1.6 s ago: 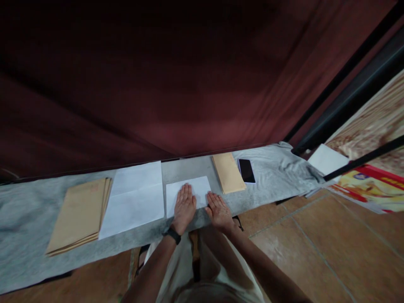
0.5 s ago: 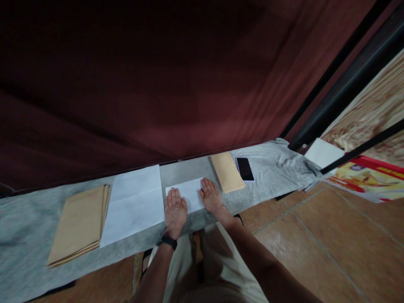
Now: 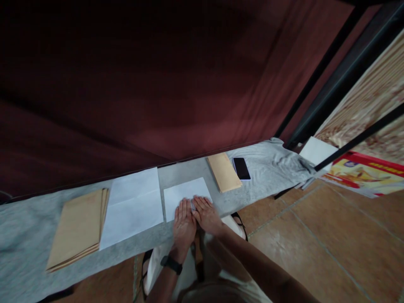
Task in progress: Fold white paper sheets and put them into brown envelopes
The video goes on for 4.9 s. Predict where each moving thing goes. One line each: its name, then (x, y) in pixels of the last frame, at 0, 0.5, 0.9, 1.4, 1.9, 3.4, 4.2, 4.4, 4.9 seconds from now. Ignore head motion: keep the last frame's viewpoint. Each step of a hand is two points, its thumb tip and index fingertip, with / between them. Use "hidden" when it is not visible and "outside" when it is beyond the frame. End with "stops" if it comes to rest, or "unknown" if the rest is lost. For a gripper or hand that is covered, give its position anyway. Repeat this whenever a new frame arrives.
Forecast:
left hand: (191, 214)/(189, 200) (187, 221)/(179, 208) (190, 225)/(187, 209) (189, 229)/(182, 214) (190, 229)/(182, 214) (194, 210)/(193, 209) (188, 207)/(187, 194) (188, 207)/(183, 195) (185, 211)/(178, 199)
right hand: (194, 212)/(191, 200) (207, 210)/(208, 196) (203, 217)/(201, 203) (211, 209)/(209, 199) (208, 195)/(207, 194) (203, 206)/(195, 200) (194, 206)/(193, 196) (201, 203)/(201, 192) (208, 204)/(208, 193)

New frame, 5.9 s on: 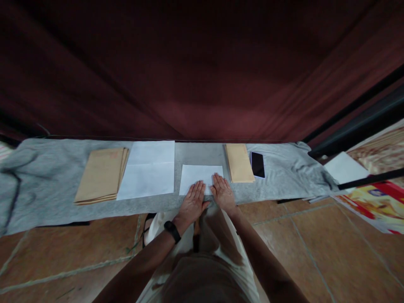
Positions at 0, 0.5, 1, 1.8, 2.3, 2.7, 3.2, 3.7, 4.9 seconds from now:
left hand: (207, 202)/(205, 186) (194, 188)/(192, 177) (184, 177)/(179, 170) (181, 181)/(178, 171) (199, 181)/(200, 172) (197, 182)/(194, 171) (194, 182)/(190, 170) stops
right hand: (212, 188)/(213, 176) (212, 188)/(214, 177) (212, 188)/(214, 177) (212, 185)/(211, 175) (203, 182)/(200, 173) (208, 179)/(209, 170) (210, 178)/(211, 168) (204, 177)/(205, 168) (207, 193)/(208, 181)

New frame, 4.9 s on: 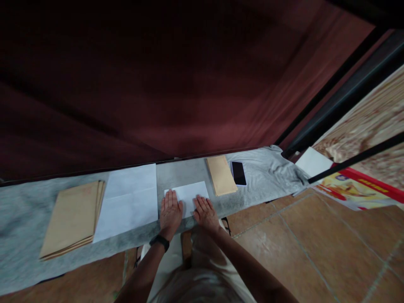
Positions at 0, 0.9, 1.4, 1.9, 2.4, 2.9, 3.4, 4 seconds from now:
left hand: (180, 203)/(174, 192) (181, 203)/(175, 192) (197, 210)/(194, 197) (182, 214)/(178, 202) (187, 206)/(186, 193) (184, 202)/(183, 191) (178, 203)/(173, 192) (189, 222)/(189, 207)
right hand: (194, 212)/(194, 200) (204, 212)/(206, 199) (204, 212)/(205, 198) unknown

